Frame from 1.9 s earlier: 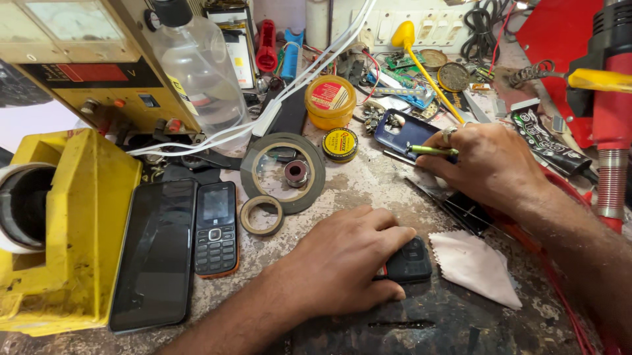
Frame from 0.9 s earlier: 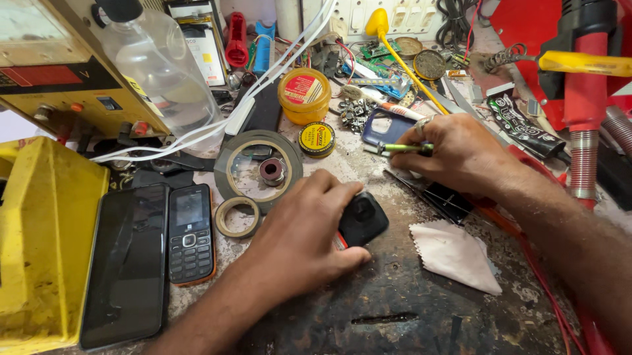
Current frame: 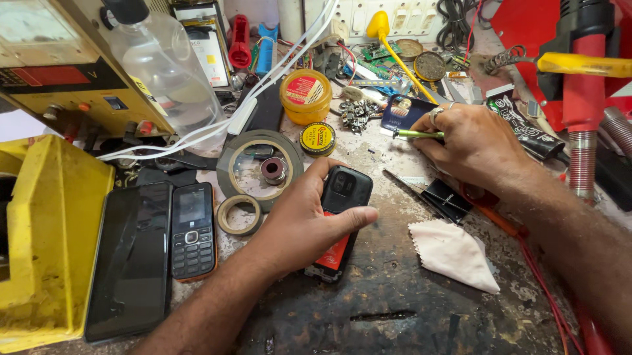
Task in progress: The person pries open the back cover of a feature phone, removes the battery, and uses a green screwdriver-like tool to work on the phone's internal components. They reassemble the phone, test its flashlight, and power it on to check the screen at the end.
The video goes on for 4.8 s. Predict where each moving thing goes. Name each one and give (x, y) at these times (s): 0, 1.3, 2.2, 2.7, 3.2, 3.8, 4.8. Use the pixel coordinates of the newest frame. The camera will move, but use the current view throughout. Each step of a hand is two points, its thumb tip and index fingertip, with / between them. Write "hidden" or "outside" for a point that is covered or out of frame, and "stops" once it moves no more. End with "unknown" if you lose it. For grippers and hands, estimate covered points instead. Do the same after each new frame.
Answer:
black feature phone with red battery: (338, 225) (365, 229) (375, 216) (374, 215) (382, 236) (380, 237) (365, 240)
green precision screwdriver: (420, 135) (403, 149) (394, 146) (400, 135) (478, 123) (446, 145) (406, 158)
left hand: (373, 217)/(349, 181) (375, 211)/(371, 181) (384, 209)/(380, 171) (381, 201)/(376, 152) (385, 212)/(387, 172) (385, 215)/(387, 175) (372, 211)/(377, 189)
right hand: (413, 147)/(413, 135) (399, 161)/(405, 149) (389, 165)/(381, 160) (397, 160)/(381, 146) (451, 138)/(452, 117) (430, 169)/(452, 127) (389, 181)/(440, 153)

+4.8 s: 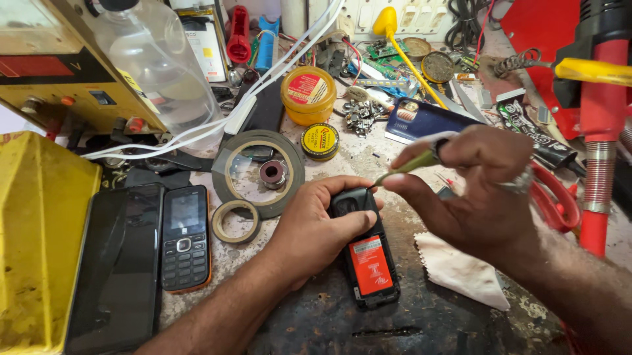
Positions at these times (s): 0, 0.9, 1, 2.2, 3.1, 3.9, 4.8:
black feature phone with red battery: (366, 247) (368, 255) (366, 255) (361, 255) (340, 256) (355, 254) (377, 223)
green precision screwdriver: (413, 164) (412, 180) (411, 174) (399, 179) (486, 116) (425, 131) (422, 182)
blue phone back cover: (432, 123) (432, 123) (432, 123) (432, 123) (481, 118) (481, 111) (481, 111)
left hand: (374, 216)/(379, 193) (375, 222)/(376, 206) (374, 222)/(378, 204) (372, 222)/(376, 200) (357, 224)/(341, 180) (366, 222)/(365, 202) (386, 236)/(377, 177)
right hand: (394, 186)/(450, 160) (391, 203)/(417, 160) (393, 202)/(449, 159) (379, 199)/(439, 155) (511, 121)/(502, 94) (422, 138)/(429, 134) (406, 199)/(399, 188)

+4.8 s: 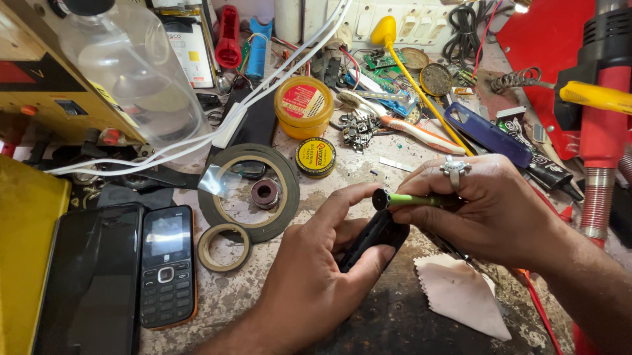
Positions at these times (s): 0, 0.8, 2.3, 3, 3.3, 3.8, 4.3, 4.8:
black feature phone with red battery: (373, 242) (369, 266) (367, 267) (362, 270) (359, 269) stops
green precision screwdriver: (420, 200) (477, 135) (441, 197) (431, 204) (426, 204) (422, 190) (414, 202) (412, 198)
left hand: (383, 256)/(373, 193) (379, 245)/(385, 201) (378, 246)/(383, 207) (373, 244)/(377, 210) (371, 242)/(375, 208) (372, 249)/(376, 218) (369, 245)/(371, 221) (370, 246)/(371, 221)
right hand: (403, 217)/(396, 205) (461, 162)/(467, 138) (425, 212)/(501, 177) (422, 217)/(466, 185) (404, 213)/(466, 174) (425, 212)/(476, 172) (399, 220)/(454, 183) (402, 216)/(452, 175)

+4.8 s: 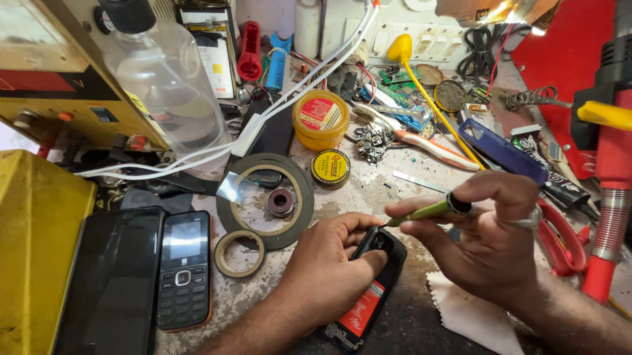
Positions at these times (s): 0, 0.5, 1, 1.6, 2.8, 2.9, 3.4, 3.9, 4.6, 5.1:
black feature phone with red battery: (368, 287) (369, 287) (372, 285) (374, 287) (363, 284) (363, 288) (372, 273) (364, 265) (377, 245) (377, 229)
green precision screwdriver: (425, 212) (423, 212) (424, 203) (417, 117) (415, 146) (413, 142) (413, 141) (406, 141) (399, 147) (394, 165)
left hand: (380, 258)/(382, 234) (382, 258)/(384, 233) (384, 256)/(385, 229) (388, 257)/(394, 226) (400, 313)/(355, 244) (384, 339)/(351, 244) (372, 316)/(363, 239) (372, 239)/(373, 213) (369, 228)/(363, 192) (378, 220)/(365, 185)
right hand: (414, 230)/(466, 190) (405, 233)/(460, 194) (404, 227)/(468, 191) (393, 127)/(390, 125) (402, 155)/(409, 147) (403, 152)/(406, 145) (407, 151)/(412, 148) (398, 151)/(405, 140) (399, 166)/(392, 174) (383, 184)/(387, 191)

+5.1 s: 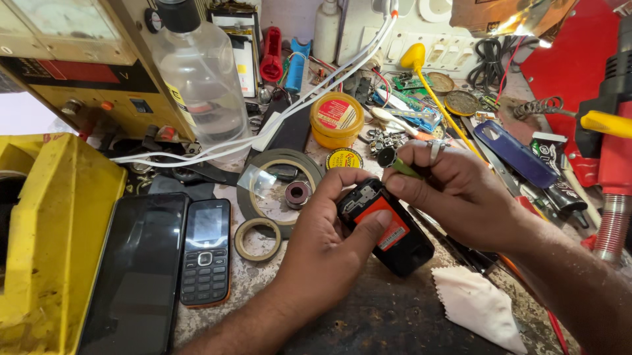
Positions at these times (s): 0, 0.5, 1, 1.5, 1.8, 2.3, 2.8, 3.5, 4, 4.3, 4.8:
black feature phone with red battery: (385, 227) (387, 231) (395, 244) (398, 246) (396, 247) (392, 251) (391, 259) (393, 268) (390, 281) (389, 281) (384, 280)
green precision screwdriver: (403, 167) (410, 168) (428, 118) (463, 155) (454, 161) (428, 188) (413, 186) (436, 203) (430, 211) (423, 208) (407, 221)
left hand: (386, 218)/(375, 185) (387, 218)/(382, 174) (382, 219)/(379, 189) (381, 221)/(379, 189) (382, 221)/(380, 189) (384, 224)/(385, 197) (384, 235)/(388, 213) (388, 239)/(395, 223) (387, 251)/(395, 234) (385, 255)/(390, 239) (383, 251)/(385, 239)
right hand: (392, 184)/(395, 191) (389, 189)/(400, 178) (428, 145)/(414, 129) (450, 163)/(540, 103) (442, 169)/(527, 119) (421, 201)/(472, 166) (421, 199)/(451, 164) (425, 222)/(488, 184) (411, 238)/(474, 196) (409, 233)/(439, 194) (391, 237)/(454, 214)

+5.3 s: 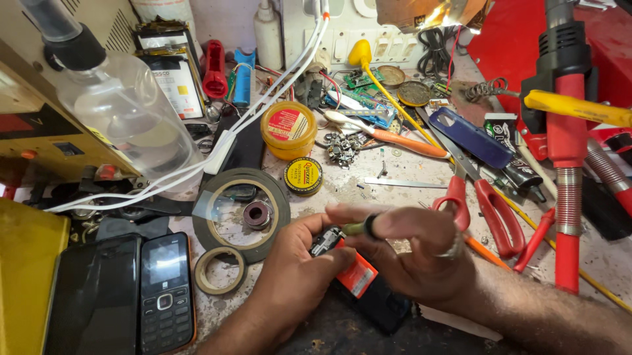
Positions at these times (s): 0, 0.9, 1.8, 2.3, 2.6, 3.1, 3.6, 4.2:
black feature phone with red battery: (361, 279) (361, 276) (344, 289) (342, 286) (343, 287) (344, 286) (345, 279) (332, 272)
green precision screwdriver: (358, 228) (426, 136) (400, 143) (389, 149) (391, 145) (407, 137) (400, 147) (390, 167)
orange and white toothbrush: (386, 135) (386, 135) (389, 115) (380, 127) stops
left hand: (355, 253)/(362, 226) (351, 247)/(352, 222) (357, 247)/(345, 220) (354, 256)/(347, 225) (356, 256)/(348, 225) (362, 257)/(352, 225) (352, 254)/(335, 210) (351, 242)/(346, 221)
right hand: (358, 247)/(387, 225) (394, 169)/(443, 98) (399, 139)/(390, 132) (399, 155)/(377, 140) (399, 151)/(379, 136) (412, 143)/(395, 139) (405, 152)/(388, 142) (396, 172)/(369, 151)

